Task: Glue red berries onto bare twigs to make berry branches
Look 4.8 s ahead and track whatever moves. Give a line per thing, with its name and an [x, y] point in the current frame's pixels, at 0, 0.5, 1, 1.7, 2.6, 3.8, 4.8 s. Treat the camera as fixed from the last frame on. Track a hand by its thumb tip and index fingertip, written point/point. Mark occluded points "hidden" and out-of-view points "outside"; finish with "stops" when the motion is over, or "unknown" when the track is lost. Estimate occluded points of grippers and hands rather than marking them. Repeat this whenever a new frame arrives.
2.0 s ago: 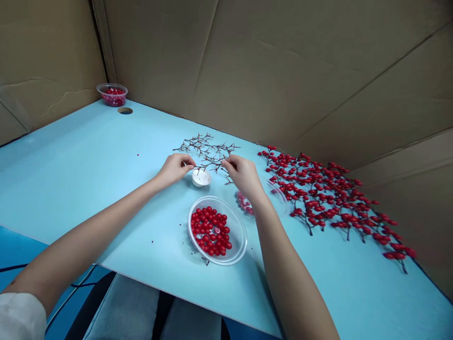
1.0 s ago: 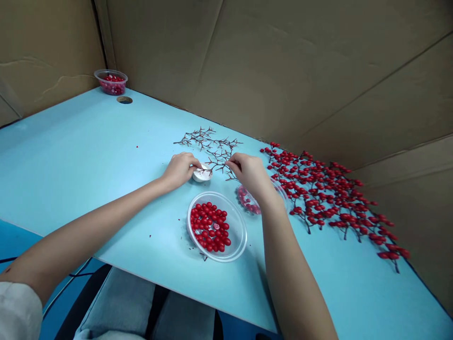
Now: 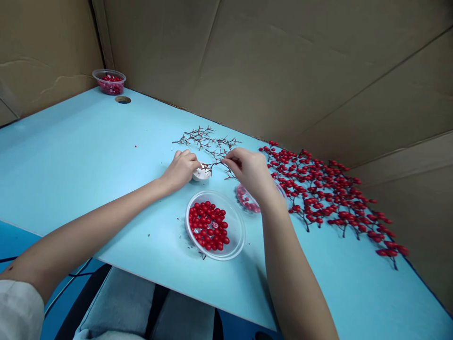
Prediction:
brown branching twig: [212, 165] [211, 167] [215, 163] [212, 165] [213, 146] [217, 151] [206, 158]
left hand: [198, 166]/[201, 170] [196, 167]/[199, 173] [197, 164]/[201, 169] [192, 165]/[197, 168] [187, 143]/[195, 143] [212, 161]/[218, 160] [214, 182]/[214, 185]
right hand: [225, 159]/[225, 165] [221, 161]/[223, 166] [227, 157]/[229, 164] [223, 161]/[228, 171] [232, 148]/[234, 160] [214, 152]/[214, 161] [228, 195]/[221, 200]

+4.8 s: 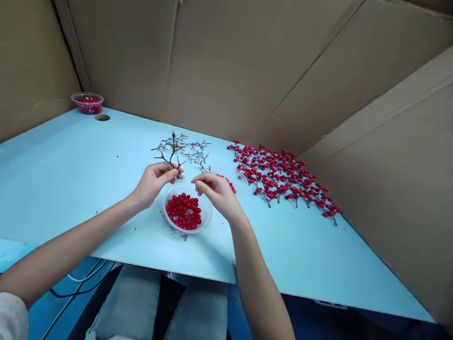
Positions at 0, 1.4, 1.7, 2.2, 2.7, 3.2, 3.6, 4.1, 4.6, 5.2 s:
brown branching twig: [172, 154] [176, 154] [182, 160] [185, 161] [185, 164] [185, 167] [187, 170] stops
left hand: [180, 171]/[181, 174] [173, 167]/[170, 175] [177, 173]/[175, 180] [175, 171]/[178, 175] [179, 174]/[179, 176] [184, 176]/[178, 180] [185, 179]/[178, 180] stops
right hand: [194, 181]/[190, 185] [200, 192]/[192, 189] [193, 196]/[192, 199] [190, 201]/[186, 203] [188, 196]/[184, 196] [191, 187]/[189, 184] [190, 188]/[189, 188] stops

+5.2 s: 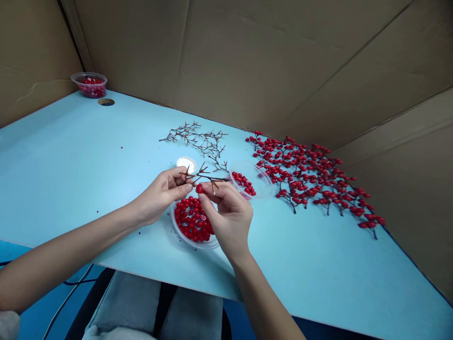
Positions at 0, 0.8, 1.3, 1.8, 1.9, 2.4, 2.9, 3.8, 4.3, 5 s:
brown branching twig: [205, 177] [196, 156] [191, 152] [200, 166] [200, 165] [200, 164] [201, 165] [205, 175] [207, 176] [205, 179]
red berry: [200, 189] [191, 175] [188, 171] [193, 178] [193, 178] [188, 170] [188, 170] hidden hidden hidden
left hand: [201, 187]/[189, 184] [189, 172]/[184, 174] [183, 170]/[181, 172] [191, 172]/[184, 179] [191, 173]/[184, 179] [187, 170]/[179, 172] [187, 168]/[177, 172] [197, 180]/[185, 184] [198, 182]/[186, 187] [199, 183]/[186, 188]
right hand: [201, 194]/[202, 194] [204, 193]/[199, 190] [191, 206]/[182, 206] [187, 207]/[186, 210] [185, 206]/[184, 209] [187, 206]/[187, 208] [187, 203]/[183, 204] [205, 186]/[201, 182] [206, 188]/[202, 187] [204, 187]/[201, 189]

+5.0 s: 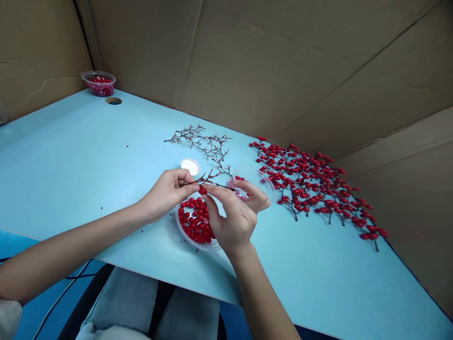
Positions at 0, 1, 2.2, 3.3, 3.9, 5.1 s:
brown branching twig: [211, 181] [191, 148] [198, 157] [211, 174] [211, 174] [209, 183]
red berry: hidden [189, 166] [193, 176] [196, 188] [198, 184] [200, 197]
red berry: [203, 191] [184, 160] [190, 166] [196, 179] [200, 175] [199, 188]
left hand: [204, 185]/[191, 189] [186, 160]/[176, 166] [189, 170]/[186, 176] [201, 178]/[194, 185] [200, 179]/[199, 183] [206, 190]/[191, 192]
right hand: [209, 189]/[206, 191] [191, 203]/[190, 207] [183, 217]/[182, 221] [213, 189]/[212, 191] [209, 192]/[211, 192] [209, 196]/[209, 202]

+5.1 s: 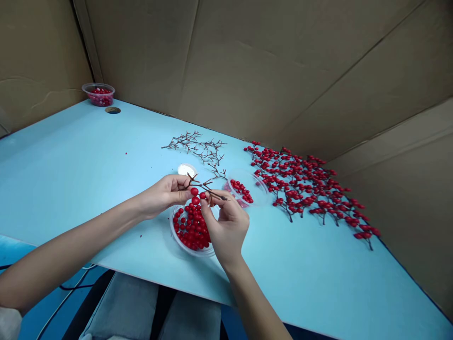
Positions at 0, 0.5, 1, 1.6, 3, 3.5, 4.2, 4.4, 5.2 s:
red berry: [195, 192] [195, 192] [195, 192] [195, 187] [193, 193] [200, 193] [202, 190] [202, 189] [204, 195]
left hand: [201, 193]/[187, 196] [201, 194]/[188, 196] [201, 194]/[189, 196] [199, 189]/[194, 191] [192, 177]/[191, 185] [193, 186]/[179, 197] [197, 185]/[184, 201] [198, 184]/[184, 202] [198, 188]/[180, 201]
right hand: [204, 199]/[204, 204] [203, 200]/[202, 200] [203, 200]/[201, 202] [215, 197]/[210, 195] [222, 196]/[219, 198] [237, 191]/[234, 189] [204, 199]/[207, 196] [204, 198]/[205, 195] [245, 212]/[246, 196]

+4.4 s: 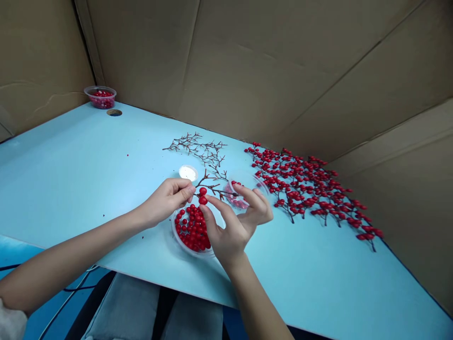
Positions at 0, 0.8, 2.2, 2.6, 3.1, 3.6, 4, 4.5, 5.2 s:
brown branching twig: [211, 188] [213, 192] [206, 192] [205, 193] [209, 196] [205, 194] [198, 200] [194, 201] [194, 194]
red berry: [203, 200] [203, 206] [194, 206] [194, 208] hidden hidden hidden hidden hidden
red berry: [203, 191] [205, 197] [193, 198] [191, 200] [199, 201] [197, 197] [189, 200] [178, 203] [179, 198]
red berry: hidden hidden [203, 199] [202, 200] [197, 202] [193, 203] [192, 203] [188, 199] [188, 194]
left hand: [200, 185]/[186, 203] [199, 189]/[182, 203] [206, 189]/[189, 199] [206, 190]/[187, 201] [200, 194]/[187, 204] [196, 188]/[191, 199] [195, 190]/[192, 195] [193, 190]/[195, 194] [194, 183]/[198, 190]
right hand: [206, 199]/[206, 197] [246, 213]/[247, 197] [203, 201]/[205, 204] [203, 202]/[203, 204] [226, 199]/[228, 210] [217, 196]/[231, 221] [209, 198]/[227, 221] [210, 201]/[213, 224] [193, 202]/[187, 212]

